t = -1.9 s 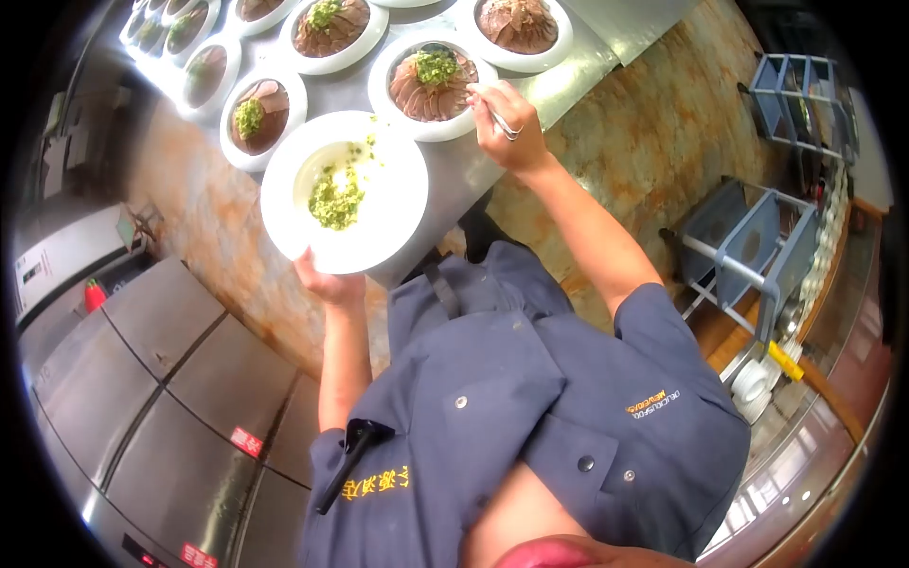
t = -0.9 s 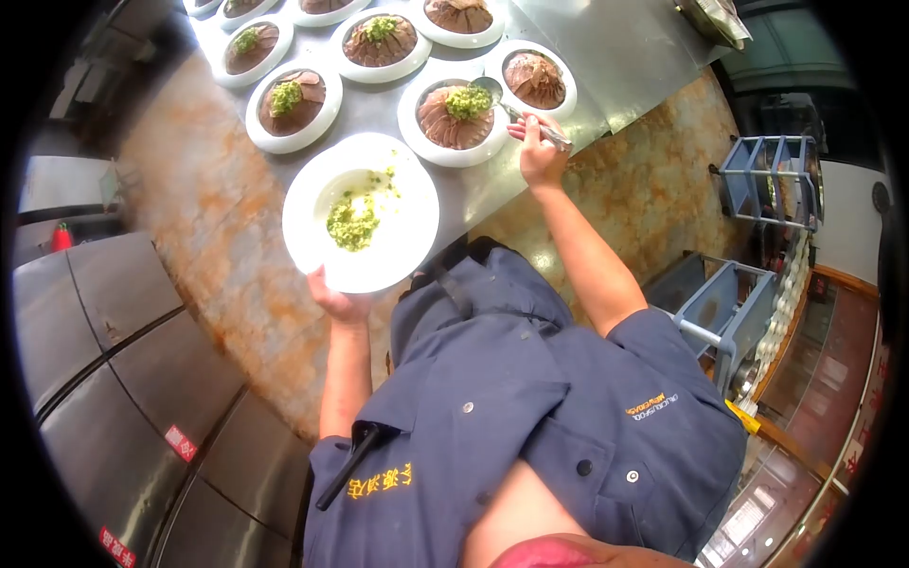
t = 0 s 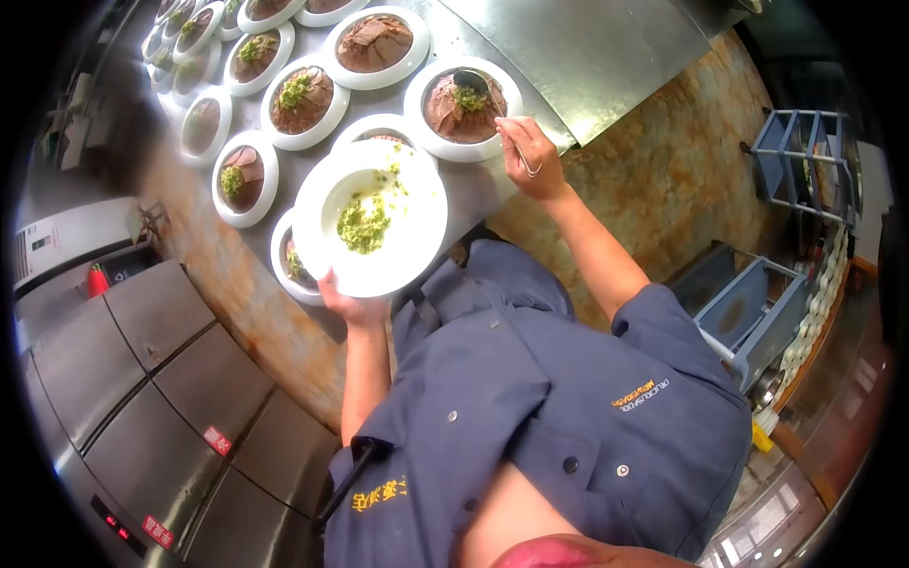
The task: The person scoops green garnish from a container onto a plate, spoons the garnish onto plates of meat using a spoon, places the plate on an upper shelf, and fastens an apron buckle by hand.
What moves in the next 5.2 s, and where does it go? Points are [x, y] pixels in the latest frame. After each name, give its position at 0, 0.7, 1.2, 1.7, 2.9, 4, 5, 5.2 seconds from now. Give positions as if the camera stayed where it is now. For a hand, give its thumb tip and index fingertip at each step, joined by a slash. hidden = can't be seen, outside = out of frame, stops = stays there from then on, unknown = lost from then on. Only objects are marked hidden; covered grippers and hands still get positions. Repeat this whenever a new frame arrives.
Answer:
white deep garnish plate: [369, 219] [356, 208] [329, 219] [295, 239] [318, 244] [290, 291] [174, 309] [150, 324]
long metal spoon: [498, 116] [397, 237] [394, 213] [323, 236] [375, 9] [319, 127] [147, 328] [123, 334]
left hand: [328, 269]/[339, 231] [309, 256]/[318, 224] [297, 269]/[302, 238] [286, 285]/[288, 264] [298, 305]/[299, 276] [271, 345]/[278, 313] [158, 339]/[168, 317] [137, 345]/[145, 323]
right hand: [506, 131]/[501, 120] [443, 253]/[415, 250] [428, 230]/[407, 224] [363, 211]/[349, 222] [384, 19]/[374, 14] [347, 125]/[340, 127] [158, 352]/[155, 339] [129, 344]/[128, 335]

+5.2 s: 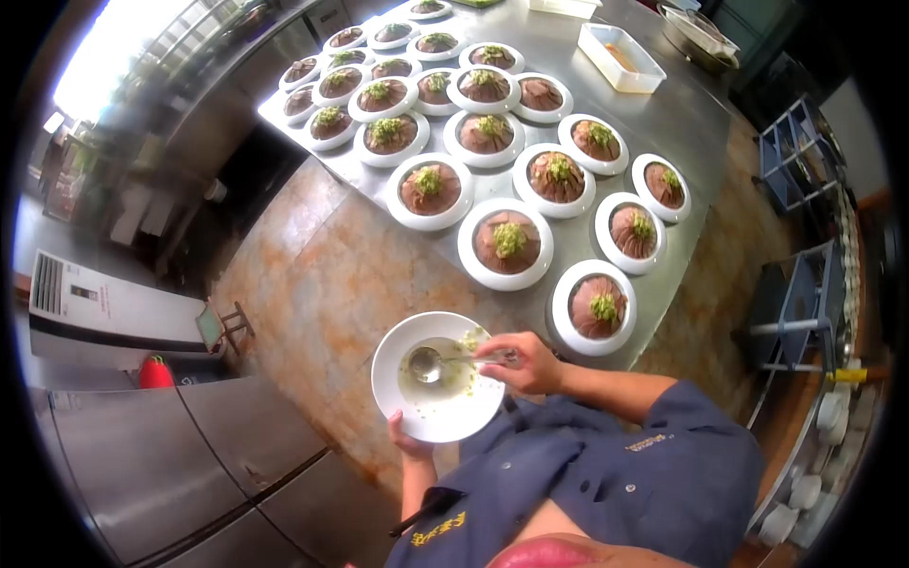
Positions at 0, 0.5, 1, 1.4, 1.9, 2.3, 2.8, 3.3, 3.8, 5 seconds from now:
white deep garnish plate: [438, 376] [336, 367] [283, 272] [226, 234] [212, 150] [166, 144] [188, 106] [213, 57] [246, 34] outside
long metal spoon: [463, 359] [327, 372] [282, 250] [215, 202] [208, 130] [150, 158] [182, 116] [206, 49] [235, 19] outside
left hand: [399, 413]/[410, 382] [298, 402]/[317, 379] [241, 288]/[271, 272] [196, 252]/[217, 241] [186, 160]/[204, 154] [151, 153]/[160, 151] [173, 126]/[176, 126] [196, 69]/[206, 65] [228, 40]/[237, 42] outside
right hand: [485, 373]/[479, 359] [330, 389]/[331, 375] [284, 269]/[282, 263] [217, 213]/[215, 209] [207, 142]/[205, 136] [165, 120]/[167, 117] [169, 111]/[167, 104] [198, 55]/[200, 53] [231, 24]/[233, 20] outside

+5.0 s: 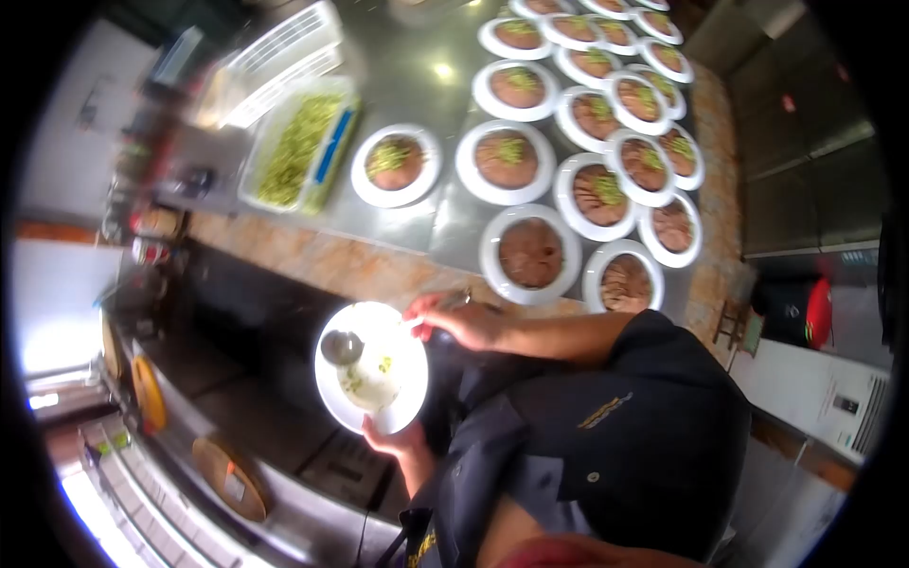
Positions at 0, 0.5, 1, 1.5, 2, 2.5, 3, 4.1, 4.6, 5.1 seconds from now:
white deep garnish plate: [371, 368] [243, 283] [210, 240] [210, 203] [212, 182] [214, 177] [217, 160] [412, 48] [445, 34] [445, 34]
long metal spoon: [398, 327] [263, 149] [234, 147] [256, 144] [255, 139] [252, 139] [238, 148] [415, 7] outside outside
left hand: [363, 419]/[366, 388] [214, 309]/[228, 293] [181, 254]/[196, 244] [179, 215]/[195, 206] [178, 190]/[193, 182] [179, 183]/[194, 176] [181, 162]/[196, 158] [373, 34]/[383, 37] [406, 27]/[405, 25] [417, 30]/[412, 25]
right hand: [420, 311]/[407, 322] [265, 152]/[267, 151] [235, 150]/[236, 148] [256, 156]/[257, 154] [254, 150]/[256, 152] [255, 152]/[250, 142] [239, 150]/[244, 151] [424, 4]/[419, 9] outside outside

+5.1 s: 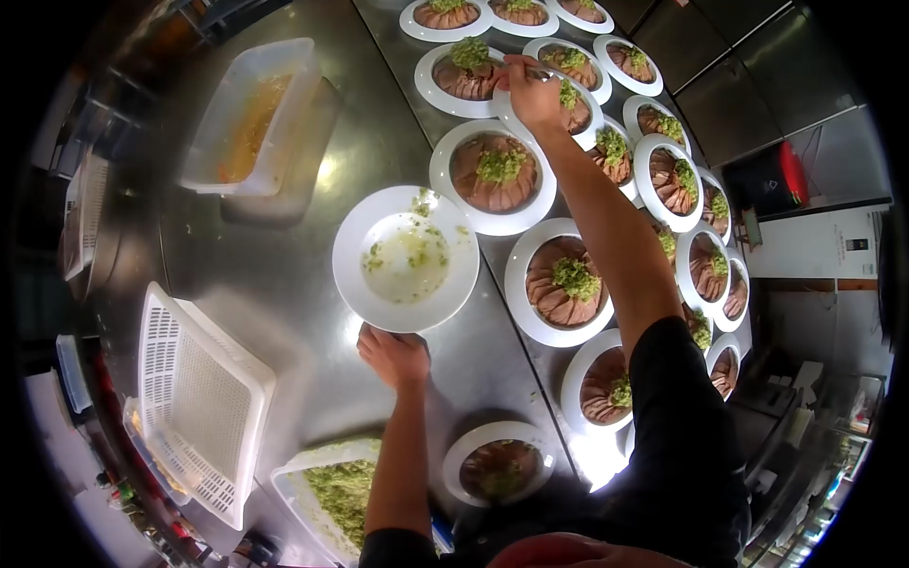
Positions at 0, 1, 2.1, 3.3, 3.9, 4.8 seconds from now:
white deep garnish plate: [406, 258] [406, 258] [406, 258] outside outside outside
long metal spoon: [504, 64] [514, 65] [461, 326] outside outside outside
left hand: [398, 327]/[375, 316] [402, 327]/[375, 317] [404, 379]/[386, 367] outside outside outside
right hand: [512, 61]/[506, 62] [525, 61]/[519, 60] [476, 336]/[476, 328] outside outside outside

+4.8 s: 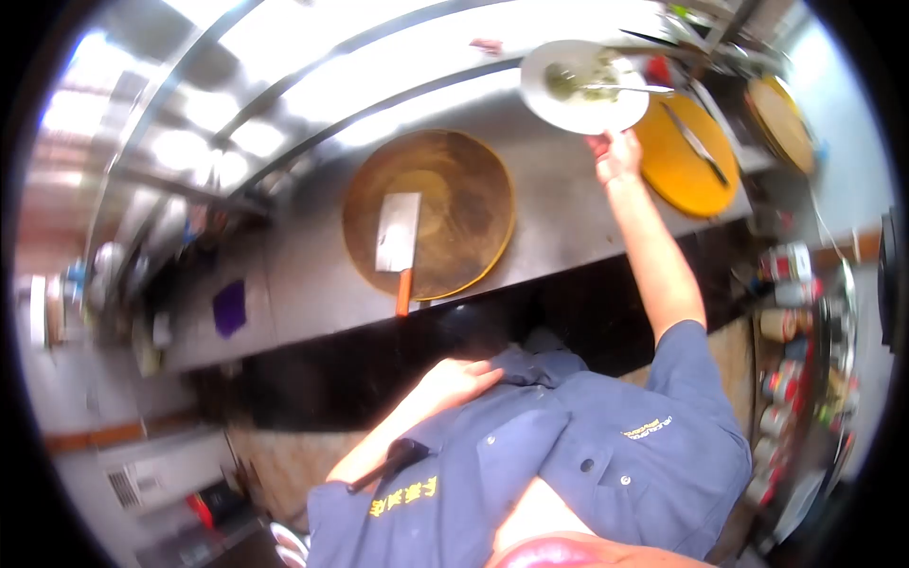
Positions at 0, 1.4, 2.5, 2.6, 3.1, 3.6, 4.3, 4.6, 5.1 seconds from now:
left hand: [483, 392]/[497, 375] [602, 442]/[595, 426] [633, 470]/[617, 470] [633, 468]/[616, 468] [631, 461]/[619, 460] stops
right hand: [605, 121]/[609, 110] [655, 374]/[649, 369] [641, 456]/[625, 465] [637, 458]/[624, 464] [635, 456]/[628, 459] [612, 460]/[599, 461] [596, 428]/[593, 429] [587, 435]/[584, 435] [603, 407]/[589, 407]

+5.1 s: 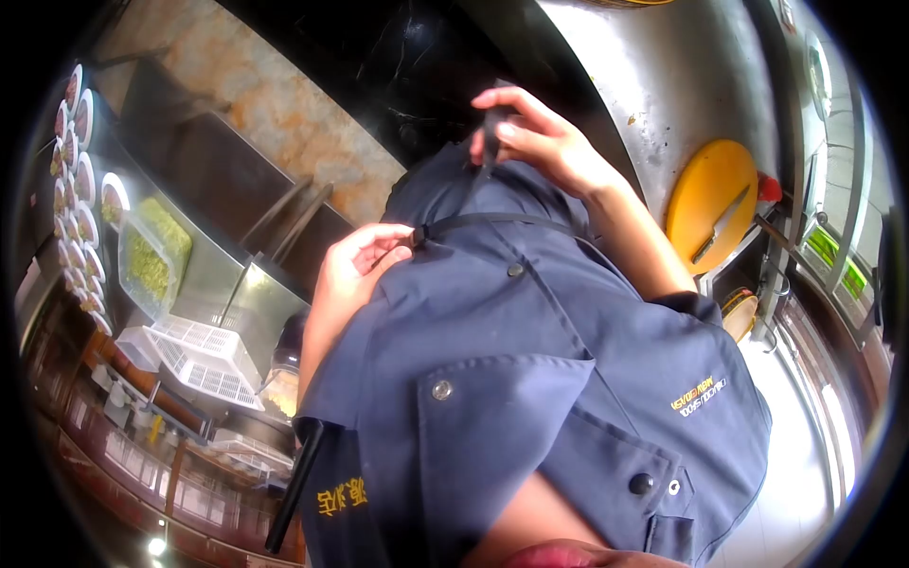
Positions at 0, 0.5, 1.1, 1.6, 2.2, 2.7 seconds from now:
left hand: [409, 251]/[408, 231] [435, 253]/[434, 230] [433, 247]/[405, 210] [441, 247]/[432, 222] [504, 268]/[483, 245] [485, 255]/[467, 254]
right hand: [501, 128]/[478, 108] [533, 213]/[515, 205] [449, 257]/[435, 229] [462, 251]/[453, 225] [530, 228]/[559, 231] [543, 204]/[574, 201]

